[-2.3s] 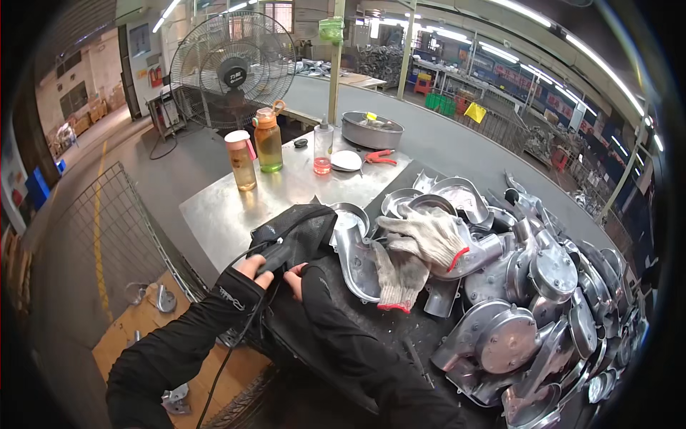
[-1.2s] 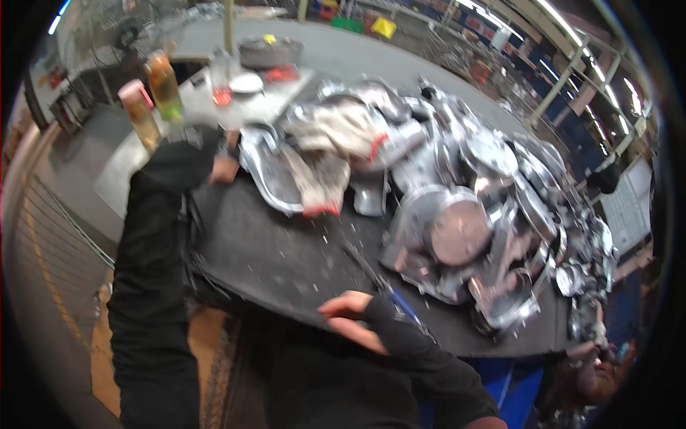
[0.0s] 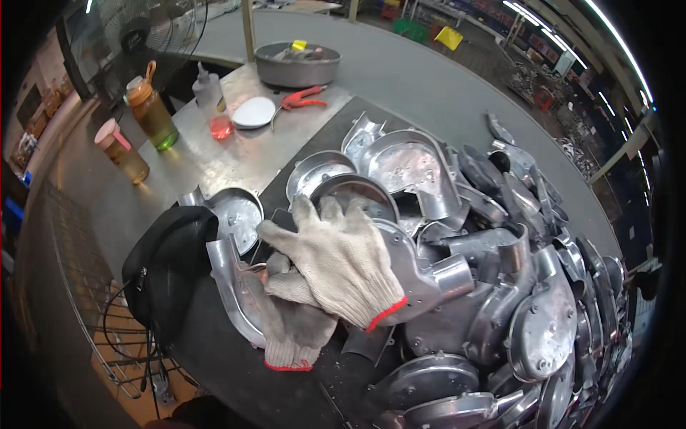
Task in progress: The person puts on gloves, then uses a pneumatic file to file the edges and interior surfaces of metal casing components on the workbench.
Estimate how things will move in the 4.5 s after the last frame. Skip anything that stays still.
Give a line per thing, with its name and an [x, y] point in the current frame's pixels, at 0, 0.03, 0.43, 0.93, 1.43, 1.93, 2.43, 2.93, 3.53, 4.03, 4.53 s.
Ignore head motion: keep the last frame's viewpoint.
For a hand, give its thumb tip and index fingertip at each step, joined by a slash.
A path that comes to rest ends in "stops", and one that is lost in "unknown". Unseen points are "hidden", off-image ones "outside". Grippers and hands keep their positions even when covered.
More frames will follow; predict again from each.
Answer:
left hand: [240, 398]/[238, 402] [241, 397]/[238, 401] [242, 415]/[239, 416] [296, 351]/[278, 322] [243, 371]/[249, 367] outside unknown
right hand: [382, 416]/[378, 413] [381, 418]/[377, 415] outside [387, 325]/[364, 307] outside outside outside outside outside outside unknown

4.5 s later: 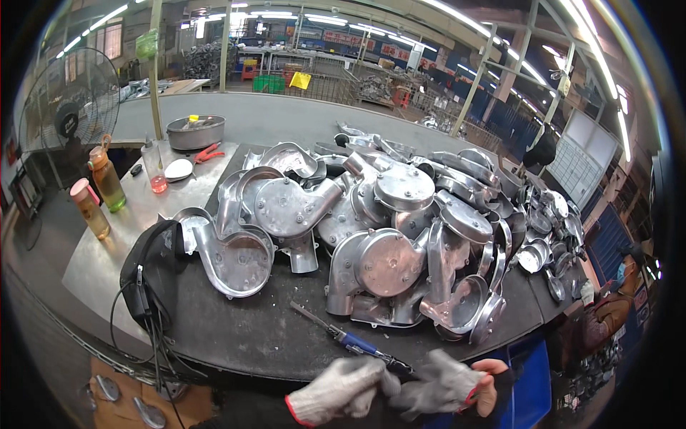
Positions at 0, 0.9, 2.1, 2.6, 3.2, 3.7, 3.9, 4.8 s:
spiral metal casing half: [237, 262] [237, 262] [237, 262] [237, 262] [240, 259] [283, 349] [292, 357] [280, 348]
blue pneumatic file: [356, 343] [356, 343] [356, 343] [356, 343] [351, 338] [382, 347] [402, 378] [375, 396]
left hand: [386, 373]/[396, 388] [444, 413]/[425, 409] [391, 425]/[385, 420] [368, 427]/[361, 420] [272, 281]/[266, 280] [264, 383]/[270, 371] [297, 405]/[296, 377] [273, 390]/[254, 363]
right hand: [470, 397]/[471, 396] [437, 399]/[443, 384] [466, 349]/[430, 301] [413, 353]/[357, 304] [370, 357]/[371, 326] [393, 368]/[394, 343] [397, 402]/[407, 368] [385, 412]/[378, 383]

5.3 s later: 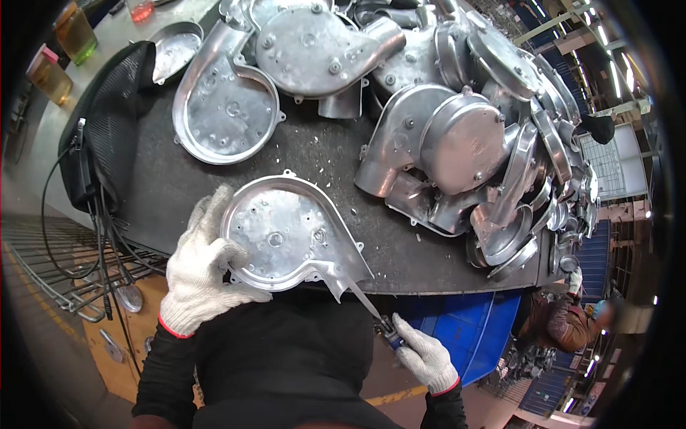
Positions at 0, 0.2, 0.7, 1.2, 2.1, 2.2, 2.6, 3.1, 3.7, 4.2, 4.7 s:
spiral metal casing half: [283, 234] [280, 234] [281, 234] [290, 231] [293, 237] [292, 237] [292, 238] [300, 235] [298, 234] [300, 243] [298, 240]
blue pneumatic file: [391, 336] [389, 331] [385, 333] [387, 326] [382, 322] [380, 318] [381, 318] [384, 325] [380, 321] [383, 307] [384, 307]
left hand: [269, 296]/[238, 258] [266, 296]/[236, 260] [267, 300]/[237, 260] [261, 293]/[241, 253] [276, 305]/[253, 266] [274, 305]/[253, 265] [275, 305]/[252, 265] [263, 298]/[254, 254] [264, 292]/[250, 254] [263, 308]/[260, 261] [266, 305]/[263, 254]
right hand: [401, 352]/[398, 315] [397, 347]/[390, 315] [399, 350]/[388, 319] [408, 344]/[391, 308] [397, 341]/[386, 300] [393, 336]/[384, 294] [393, 330]/[387, 288] [397, 340]/[385, 293] [392, 340]/[379, 294] [400, 329]/[388, 284] [399, 328]/[388, 284]

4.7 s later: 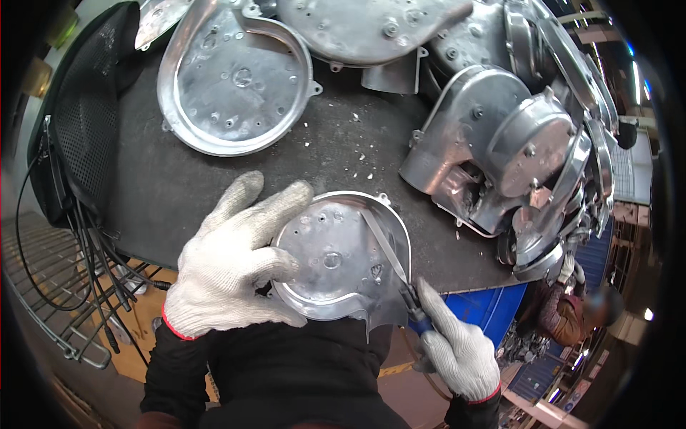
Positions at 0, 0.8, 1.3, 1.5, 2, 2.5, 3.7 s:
spiral metal casing half: [339, 258] [359, 237] [360, 238] [361, 238] [361, 237] [360, 238] [369, 247]
blue pneumatic file: [417, 312] [414, 298] [408, 315] [409, 315] [394, 297] [405, 298] [464, 329]
left hand: [293, 321]/[290, 268] [306, 285]/[315, 205] [300, 284]/[312, 203] [303, 284]/[314, 203] [303, 285]/[315, 194] [301, 285]/[310, 187] [325, 264]/[355, 221]
right hand: [435, 340]/[426, 291] [427, 321]/[421, 267] [422, 347]/[415, 294] [423, 347]/[415, 293] [417, 335]/[402, 278] [423, 334]/[407, 280] [463, 354]/[474, 294]

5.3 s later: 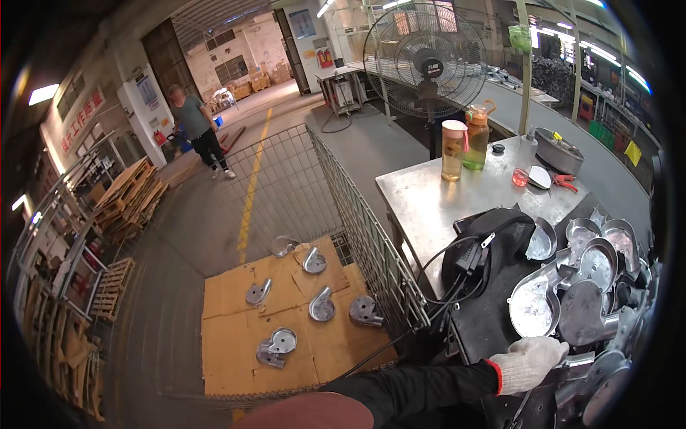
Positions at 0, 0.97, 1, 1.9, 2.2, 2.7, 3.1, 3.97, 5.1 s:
spiral metal casing half: [568, 363] [548, 393] [547, 391] [553, 401] [546, 395] [545, 389] [548, 400] [549, 419] [548, 407]
blue pneumatic file: [517, 418] outside outside outside outside outside outside outside outside
left hand: [532, 374]/[550, 355] [538, 382]/[547, 370] [536, 381]/[546, 370] [545, 390]/[556, 378] [538, 388]/[551, 367] [537, 388]/[547, 367] [537, 392]/[551, 374] [538, 410]/[549, 399] [540, 393]/[556, 378]
right hand: outside/[514, 420] outside outside outside outside outside outside outside outside

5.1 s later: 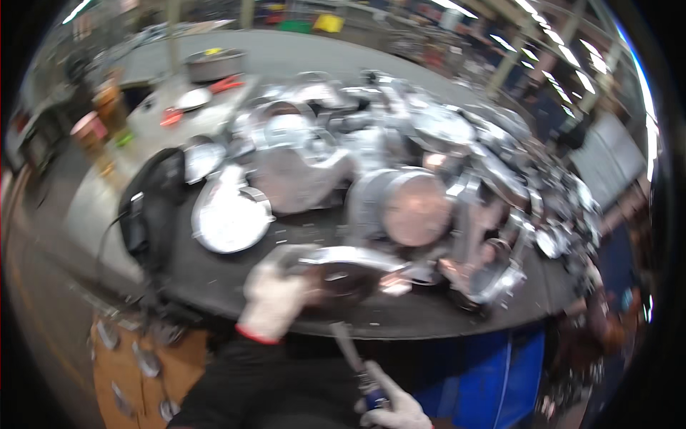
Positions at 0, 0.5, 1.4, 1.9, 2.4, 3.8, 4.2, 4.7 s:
spiral metal casing half: [343, 275] [283, 293] [324, 283] [325, 293] [336, 273] [328, 287] [343, 291] [315, 292]
blue pneumatic file: [371, 390] [368, 373] [360, 327] [355, 359] [399, 327] [358, 366] [363, 362] [353, 368]
left hand: [315, 274]/[315, 251] [253, 289]/[285, 246] [289, 256]/[328, 232] [289, 268]/[325, 240] [294, 236]/[312, 209] [289, 257]/[316, 232] [298, 280]/[327, 246] [279, 279]/[304, 250]
right hand: [365, 415]/[372, 363] [364, 400]/[367, 343] [359, 345]/[355, 298] [369, 351]/[345, 324] [395, 354]/[382, 311] [355, 381]/[359, 330] [363, 380]/[371, 331] [358, 393]/[360, 341]

